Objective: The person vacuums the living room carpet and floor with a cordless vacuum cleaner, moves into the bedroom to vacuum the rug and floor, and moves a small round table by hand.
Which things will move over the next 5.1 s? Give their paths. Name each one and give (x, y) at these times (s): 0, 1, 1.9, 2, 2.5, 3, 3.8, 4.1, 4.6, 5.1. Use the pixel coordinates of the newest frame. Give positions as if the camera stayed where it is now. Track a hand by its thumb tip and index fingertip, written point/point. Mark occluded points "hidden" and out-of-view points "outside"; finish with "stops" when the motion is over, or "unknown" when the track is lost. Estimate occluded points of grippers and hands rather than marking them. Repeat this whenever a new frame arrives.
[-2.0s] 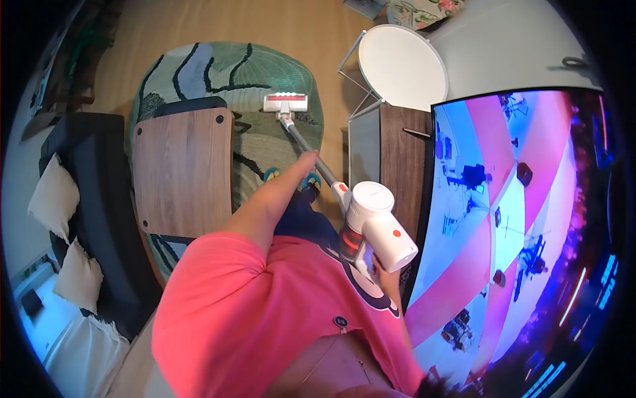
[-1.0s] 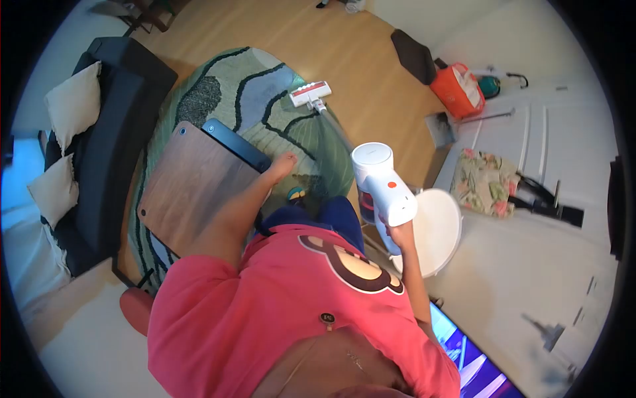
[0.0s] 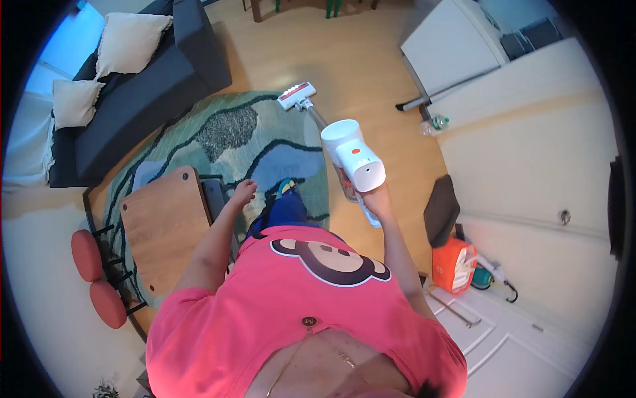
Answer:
white cordless stick vacuum cleaner: (344, 145) outside outside outside outside outside outside outside outside outside
left hand: (257, 183)/(257, 183) (248, 41)/(249, 46) (230, 21)/(230, 27) (238, 20)/(238, 26) (274, 13)/(272, 18) (271, 31)/(266, 36) (242, 23)/(241, 28) (228, 16)/(228, 20) outside (194, 11)/(188, 8)
right hand: (353, 184)/(361, 171) outside/(319, 0) outside outside outside outside outside outside outside outside

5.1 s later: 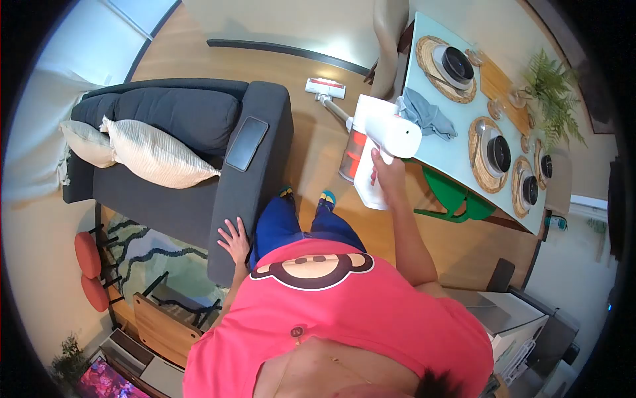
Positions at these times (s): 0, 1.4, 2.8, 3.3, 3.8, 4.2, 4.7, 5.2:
white cordless stick vacuum cleaner: (372, 121) (343, 45) outside outside outside outside outside (170, 8)
left hand: (243, 235)/(237, 217) (247, 239)/(236, 219) (172, 77)/(167, 72) (254, 23)/(251, 21) (239, 47)/(234, 51) (232, 63)/(226, 67) (242, 44)/(237, 46) (204, 48)/(201, 52)
right hand: (373, 151)/(376, 157) (370, 74)/(369, 66) outside outside outside outside outside (183, 5)/(189, 8)

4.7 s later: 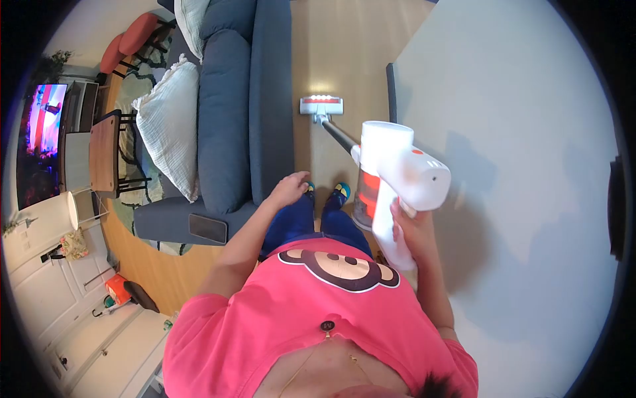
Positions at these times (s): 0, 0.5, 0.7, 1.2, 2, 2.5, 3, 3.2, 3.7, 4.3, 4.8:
white cordless stick vacuum cleaner: (386, 155) (324, 52) (312, 25) (310, 34) (311, 6) outside outside outside outside outside outside
left hand: (305, 184)/(306, 173) (290, 132)/(292, 124) (280, 95)/(282, 91) (286, 73)/(288, 84) (302, 36)/(303, 30) (308, 5)/(301, 2) outside outside outside outside outside
right hand: (394, 205)/(397, 198) (324, 82)/(330, 89) (305, 48)/(315, 54) (295, 51)/(299, 56) (302, 26)/(301, 27) outside unknown

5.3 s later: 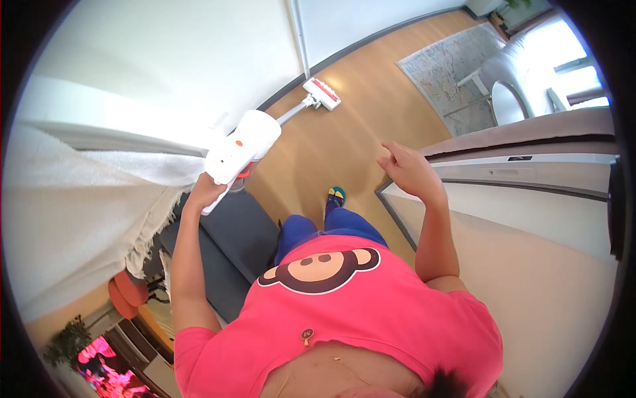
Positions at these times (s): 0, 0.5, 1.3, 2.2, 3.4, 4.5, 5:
white cordless stick vacuum cleaner: (250, 139) (298, 74) (307, 178) (318, 214) (325, 226) (358, 107) (362, 90)
left hand: (225, 185)/(226, 173) (273, 104)/(274, 96) (276, 243)/(287, 234) (309, 190)/(306, 202) (334, 224)/(328, 232) (359, 130)/(352, 140) (370, 96)/(368, 109)
right hand: (382, 161)/(386, 149) (362, 174)/(375, 170) (285, 212)/(298, 207) (272, 268)/(285, 268) (272, 265)/(289, 264) (308, 111)/(318, 122) (325, 90)/(330, 106)

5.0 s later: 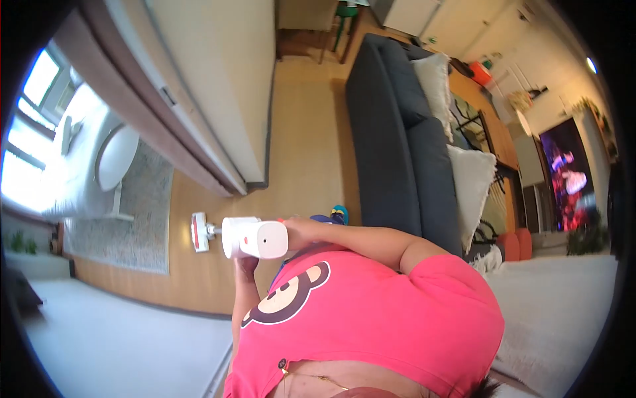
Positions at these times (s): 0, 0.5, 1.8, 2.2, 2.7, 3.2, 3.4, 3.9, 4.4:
white cordless stick vacuum cleaner: (244, 238) (197, 235) (160, 233) (153, 235) (134, 237) (105, 259) (97, 262) (95, 264) (80, 248)
left hand: (239, 233)/(248, 225) (201, 267)/(206, 264) (165, 247)/(160, 240) (165, 258)/(159, 251) (148, 255)/(140, 249) (158, 314)/(156, 314) (156, 311)/(156, 311) (140, 306)/(143, 307) (118, 285)/(121, 287)
right hand: (276, 251)/(279, 241) (221, 245)/(215, 231) (167, 246)/(167, 245) (152, 248)/(152, 245) (133, 250)/(134, 246) (116, 264)/(117, 258) (108, 267)/(110, 262) (103, 273)/(107, 268) (87, 255)/(90, 252)

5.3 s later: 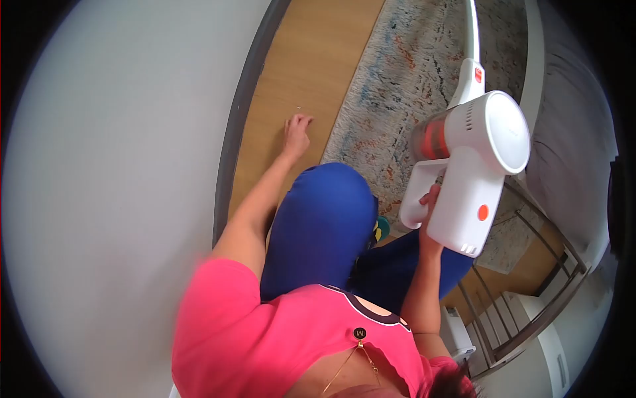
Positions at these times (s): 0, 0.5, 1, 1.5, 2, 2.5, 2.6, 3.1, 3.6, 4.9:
white cordless stick vacuum cleaner: (477, 139) (479, 134) (484, 138) (485, 139) (483, 132) (488, 136) (497, 138) outside outside outside
left hand: (298, 127)/(307, 112) (299, 126)/(299, 110) (301, 108)/(299, 108) (287, 102)/(294, 107) (359, 99)/(359, 100) (385, 66)/(387, 54) (383, 64)/(387, 45) (517, 297)/(571, 279) outside (355, 397)/(383, 391)
right hand: (433, 187)/(433, 190) (437, 183)/(438, 183) (442, 189)/(442, 182) (442, 187)/(440, 189) (436, 191)/(437, 189) (436, 202)/(438, 193) (442, 212)/(443, 205) outside outside outside

